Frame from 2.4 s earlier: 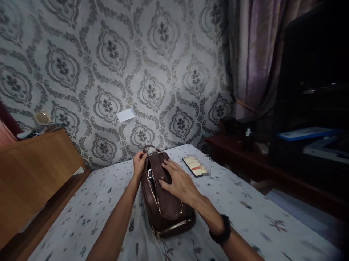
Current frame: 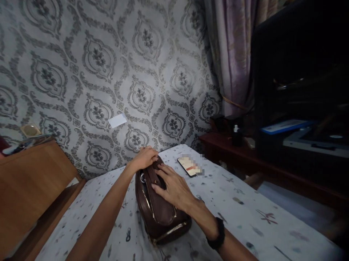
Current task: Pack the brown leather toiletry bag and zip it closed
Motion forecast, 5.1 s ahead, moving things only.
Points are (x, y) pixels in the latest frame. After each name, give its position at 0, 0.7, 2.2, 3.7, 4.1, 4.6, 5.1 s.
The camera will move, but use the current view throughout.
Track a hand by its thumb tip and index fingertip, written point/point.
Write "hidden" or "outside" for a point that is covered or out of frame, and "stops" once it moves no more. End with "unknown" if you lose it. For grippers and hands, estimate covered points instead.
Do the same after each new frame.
left hand: (157, 158)/(154, 161) (143, 157)/(142, 161) (140, 163)/(142, 166) (140, 166)/(142, 167) stops
right hand: (153, 184)/(153, 172) (154, 183)/(153, 171) (154, 181)/(153, 171) (154, 158)/(152, 160) (154, 157)/(153, 162) (153, 157)/(156, 164) (153, 161)/(157, 168)

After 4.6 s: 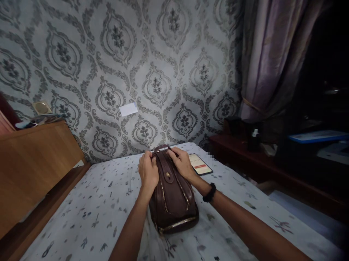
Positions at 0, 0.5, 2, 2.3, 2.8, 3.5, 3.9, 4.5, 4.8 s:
left hand: (152, 158)/(155, 159) (153, 158)/(154, 160) (156, 163)/(155, 168) (155, 164)/(155, 168) (157, 166)/(158, 168) (159, 174)/(160, 177) (159, 176)/(161, 179) (158, 177)/(161, 179) (158, 179)/(160, 181)
right hand: (168, 150)/(169, 158) (167, 154)/(170, 162) (170, 155)/(171, 165) (172, 160)/(173, 170) (173, 162)/(176, 173) (174, 163)/(177, 174) (177, 165)/(178, 176) (179, 170)/(179, 180) (178, 170)/(180, 180)

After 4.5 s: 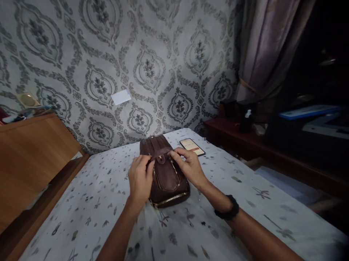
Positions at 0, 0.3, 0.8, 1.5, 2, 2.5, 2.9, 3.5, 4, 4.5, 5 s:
left hand: (152, 159)/(154, 162) (151, 162)/(153, 163) (153, 169)/(157, 170) (153, 174)/(157, 175) (153, 176)/(156, 179) (154, 172)/(157, 174) (152, 165)/(156, 169) (173, 166)/(176, 152) (174, 162)/(176, 162) (172, 160)/(172, 163) (175, 163)/(175, 167)
right hand: (170, 151)/(171, 161) (170, 152)/(172, 161) (171, 154)/(174, 164) (171, 156)/(172, 165) (170, 157)/(172, 166) (171, 155)/(173, 166) (170, 156)/(172, 166) (175, 159)/(172, 154) (174, 174)/(178, 147) (172, 185)/(178, 153) unknown

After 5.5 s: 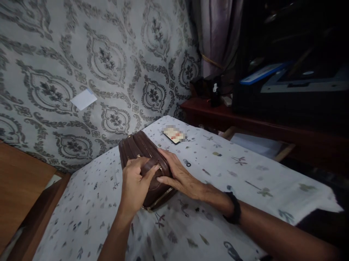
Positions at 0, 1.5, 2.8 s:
left hand: (155, 164)/(154, 167) (132, 187)/(138, 185) (157, 171)/(160, 167)
right hand: (158, 179)/(157, 149) (151, 186)/(158, 148) (160, 178)/(158, 150)

